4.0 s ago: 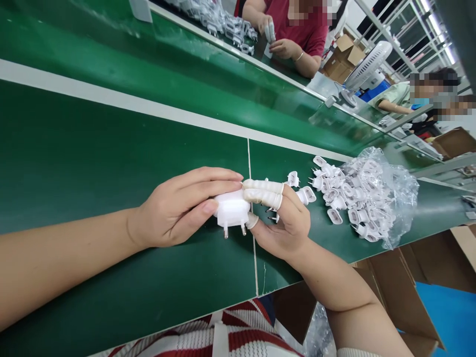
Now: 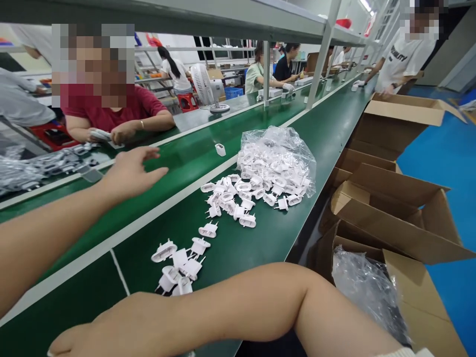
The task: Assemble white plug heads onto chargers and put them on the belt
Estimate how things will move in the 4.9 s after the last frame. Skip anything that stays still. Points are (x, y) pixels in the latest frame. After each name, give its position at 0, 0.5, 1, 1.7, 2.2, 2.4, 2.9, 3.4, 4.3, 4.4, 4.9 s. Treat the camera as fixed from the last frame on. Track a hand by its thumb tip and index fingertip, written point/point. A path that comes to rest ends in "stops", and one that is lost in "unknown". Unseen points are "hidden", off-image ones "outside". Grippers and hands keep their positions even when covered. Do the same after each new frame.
white charger body: (220, 150) (217, 153) (177, 172) outside outside outside outside outside outside outside outside
white two-pin plug head: hidden hidden hidden (49, 355) outside outside outside outside outside outside outside
left hand: (167, 168)/(158, 153) (225, 152)/(213, 141) (181, 178)/(177, 163) outside/(62, 329) outside/(83, 350) outside/(82, 352) outside/(84, 356) outside/(84, 347) outside outside outside

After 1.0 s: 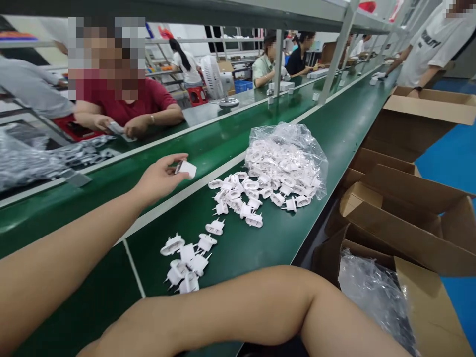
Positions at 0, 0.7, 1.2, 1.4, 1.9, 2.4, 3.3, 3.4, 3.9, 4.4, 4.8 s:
white charger body: (187, 170) outside outside outside outside outside outside outside outside outside outside
white two-pin plug head: hidden (66, 339) outside outside outside outside outside outside outside outside outside
left hand: (190, 174)/(187, 159) (84, 355)/(79, 313) outside/(96, 335) outside/(96, 337) (80, 356)/(97, 342) outside/(97, 333) outside outside outside outside outside
right hand: outside (59, 356)/(69, 322) outside outside (68, 347)/outside outside outside outside outside/(41, 353) outside outside

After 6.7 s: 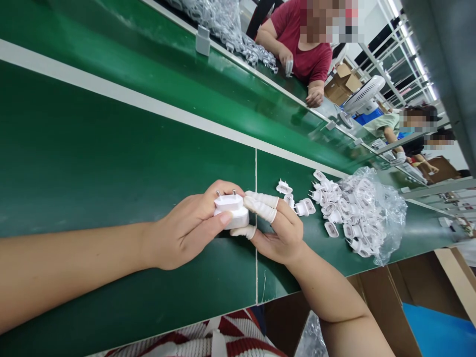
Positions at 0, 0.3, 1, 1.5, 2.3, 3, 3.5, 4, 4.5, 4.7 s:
left hand: (227, 211)/(243, 202) (231, 218)/(244, 201) (229, 228)/(245, 207) (231, 227)/(244, 209) (228, 213)/(239, 206) (228, 209)/(236, 207) (225, 206)/(234, 203) (231, 209)/(238, 209) (229, 225)/(241, 208) (230, 224)/(241, 207)

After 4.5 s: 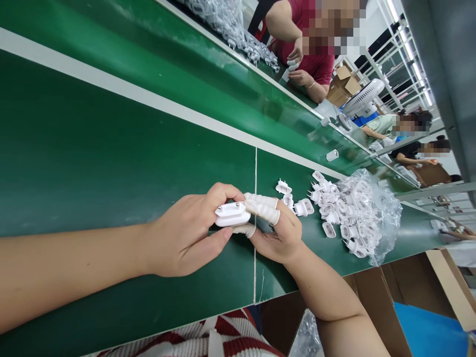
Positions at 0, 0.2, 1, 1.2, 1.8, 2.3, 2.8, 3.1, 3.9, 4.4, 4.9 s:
white charger body: (234, 219) (233, 220) (232, 218) (232, 218) (232, 219) (234, 220) (232, 219) (233, 219) (170, 167) hidden hidden
white two-pin plug head: (231, 209) (230, 210) (229, 204) (228, 203) (230, 209) (233, 212) (232, 208) (231, 204) (158, 160) (152, 156) (145, 152)
white charger body: (332, 156) (332, 156) (332, 156) (332, 156) (332, 156) (332, 156) (332, 156) (332, 156) (332, 156) (332, 156) (302, 143)
left hand: (230, 224)/(242, 207) (230, 224)/(242, 206) (231, 218)/(238, 211) (230, 218)/(236, 212) (233, 220)/(241, 205) (233, 224)/(245, 208) (233, 221)/(241, 207) (234, 217)/(238, 206) (173, 169)/(169, 157) (289, 141)/(289, 100) (275, 135)/(273, 117)
right hand: (236, 222)/(243, 203) (234, 225)/(244, 200) (233, 225)/(241, 201) (232, 227)/(241, 201) (235, 223)/(241, 204) (236, 222)/(242, 204) (232, 229)/(243, 203) (230, 234)/(243, 202) (283, 190)/(283, 180) (280, 182)/(287, 173) (298, 173)/(304, 165)

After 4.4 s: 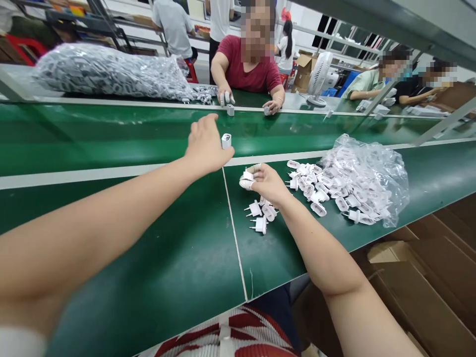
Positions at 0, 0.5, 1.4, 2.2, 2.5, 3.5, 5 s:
white charger body: hidden hidden (129, 213) (129, 213) (129, 213) (129, 213) (179, 239)
white two-pin plug head: (122, 207) (116, 206) (116, 206) (116, 206) (116, 206) (116, 206) (169, 228)
white charger body: (226, 141) (228, 145) (195, 225) (178, 230) (177, 230) (79, 132) (19, 162)
white two-pin plug head: (248, 178) (249, 174) (146, 218) (145, 232) (143, 233) (59, 117) (1, 152)
left hand: (230, 148)/(214, 119) (229, 147)/(223, 134) (207, 230)/(208, 221) (199, 229)/(204, 222) (201, 229)/(204, 223) (108, 129)/(68, 109) (165, 247)/(179, 219)
right hand: (241, 183)/(246, 173) (240, 170)/(251, 160) (200, 216)/(200, 196) (201, 218)/(193, 219) (201, 218)/(193, 222) (206, 207)/(201, 201) (185, 246)/(175, 223)

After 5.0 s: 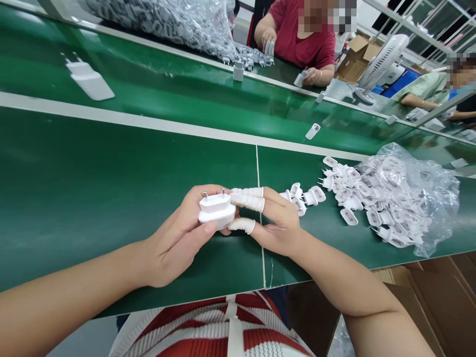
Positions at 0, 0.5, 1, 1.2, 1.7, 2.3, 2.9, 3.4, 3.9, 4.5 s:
white charger body: (219, 215) (218, 220) (218, 222) (219, 221) (218, 223) (217, 224) (217, 225) (217, 225) (219, 225) (219, 228)
white two-pin plug head: (215, 202) (212, 210) (212, 214) (211, 209) (211, 209) (209, 213) (209, 214) stops
left hand: (211, 221)/(228, 196) (210, 219)/(230, 202) (212, 220)/(230, 204) (213, 216)/(224, 204) (214, 216)/(223, 205) (213, 218)/(226, 209) (214, 218)/(227, 207) (215, 220)/(227, 212) (214, 218)/(227, 210) (210, 237)/(227, 209)
right hand: (230, 226)/(229, 201) (229, 227)/(225, 205) (231, 224)/(223, 206) (228, 228)/(221, 205) (226, 228)/(221, 207) (228, 228)/(219, 206) (227, 229)/(218, 207) (228, 229)/(219, 213) stops

